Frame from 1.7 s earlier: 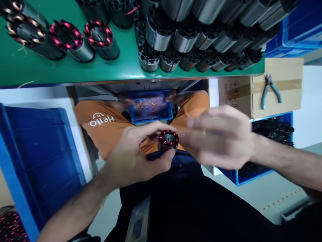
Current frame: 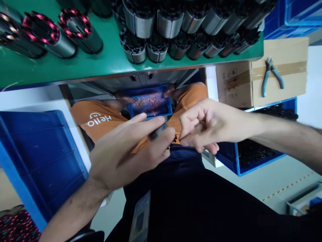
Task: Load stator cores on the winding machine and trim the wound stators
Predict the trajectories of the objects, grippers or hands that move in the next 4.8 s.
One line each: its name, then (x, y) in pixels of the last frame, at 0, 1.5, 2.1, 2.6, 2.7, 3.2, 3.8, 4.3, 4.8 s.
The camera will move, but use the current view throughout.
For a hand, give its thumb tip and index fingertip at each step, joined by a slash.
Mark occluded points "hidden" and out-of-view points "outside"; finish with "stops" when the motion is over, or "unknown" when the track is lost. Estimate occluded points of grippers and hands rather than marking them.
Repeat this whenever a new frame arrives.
red-wound stator: hidden hidden (108, 133) (149, 120) (150, 119) (155, 111) (161, 123) (154, 130) (148, 129)
right hand: (222, 145)/(235, 141) (221, 140)/(224, 142) (182, 134)/(182, 81) (203, 115)/(203, 99) (207, 113)/(205, 97) (206, 129)/(216, 75) (212, 135)/(209, 92) (210, 136)/(206, 90) (206, 139)/(203, 103)

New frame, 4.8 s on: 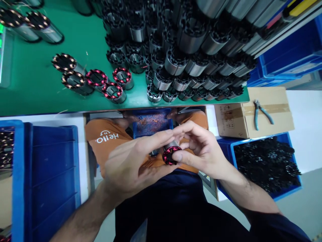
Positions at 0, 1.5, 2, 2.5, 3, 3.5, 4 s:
red-wound stator: (172, 153) (170, 152) (171, 154) (177, 166) (178, 156) (176, 154) (170, 149)
left hand: (226, 159)/(226, 125) (219, 145)/(216, 137) (204, 129)/(225, 153) (226, 172)/(233, 161) (221, 165)/(231, 157) (217, 161)/(227, 165) (210, 157)/(221, 160)
right hand: (215, 165)/(215, 133) (212, 148)/(216, 140) (227, 156)/(229, 158) (236, 178)/(242, 167) (227, 178)/(238, 173) (232, 180)/(237, 172) (231, 155)/(232, 147)

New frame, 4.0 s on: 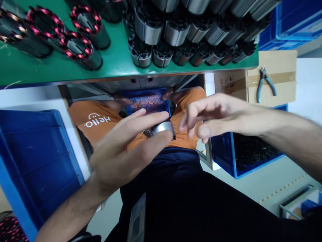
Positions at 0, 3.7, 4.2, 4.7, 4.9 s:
red-wound stator: (164, 131) (70, 40) stops
copper-wound stator: hidden hidden hidden (127, 119) (146, 123)

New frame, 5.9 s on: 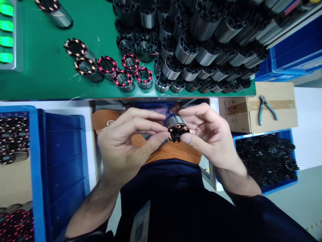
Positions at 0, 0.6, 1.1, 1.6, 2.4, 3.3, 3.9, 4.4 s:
copper-wound stator: (177, 128) (180, 138) (177, 143) (164, 137) (167, 139) (169, 148) (172, 141) (177, 145)
left hand: (214, 131)/(212, 128) (214, 131)/(213, 133) (224, 155)/(221, 117) (217, 132)/(207, 121) (220, 132)/(219, 124) (222, 150)/(228, 135) (216, 144)/(221, 132) (215, 144)/(223, 135)
right hand: (221, 142)/(227, 112) (225, 148)/(223, 114) (219, 151)/(214, 114) (234, 129)/(235, 122) (216, 132)/(214, 128) (227, 153)/(235, 141) (225, 146)/(242, 146) (228, 145)/(241, 146)

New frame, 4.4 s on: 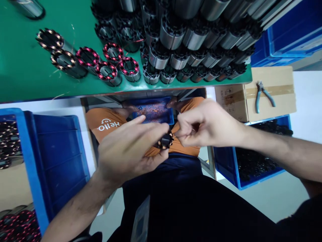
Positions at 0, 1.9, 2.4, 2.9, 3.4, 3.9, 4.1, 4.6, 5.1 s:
copper-wound stator: (165, 140) outside stops
copper-wound stator: (28, 7) (28, 7) hidden (97, 113) (164, 128) (158, 132) (152, 140) (171, 157) (148, 170)

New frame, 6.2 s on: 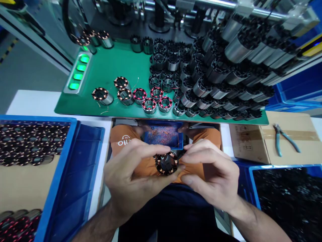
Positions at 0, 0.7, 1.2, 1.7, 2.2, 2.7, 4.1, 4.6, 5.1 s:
copper-wound stator: (167, 163) (172, 166) (175, 163) (185, 172) (186, 171) hidden (203, 161) (209, 141) (182, 151)
blue-handled cutting pliers: (282, 137) (282, 137) (282, 137) (282, 137) (282, 137) (282, 137) (282, 137) (259, 117) (276, 155)
left hand: (228, 157)/(215, 149) (227, 157)/(220, 155) (213, 147)/(227, 162) (233, 176)/(237, 167) (225, 177)/(239, 174) unknown
right hand: (222, 172)/(227, 165) (219, 162)/(221, 155) (233, 165)/(235, 168) (247, 188)/(246, 175) (234, 190)/(247, 187) (243, 184)/(245, 182) (242, 183)/(263, 187) (321, 142)/outside (305, 162)/(302, 157)

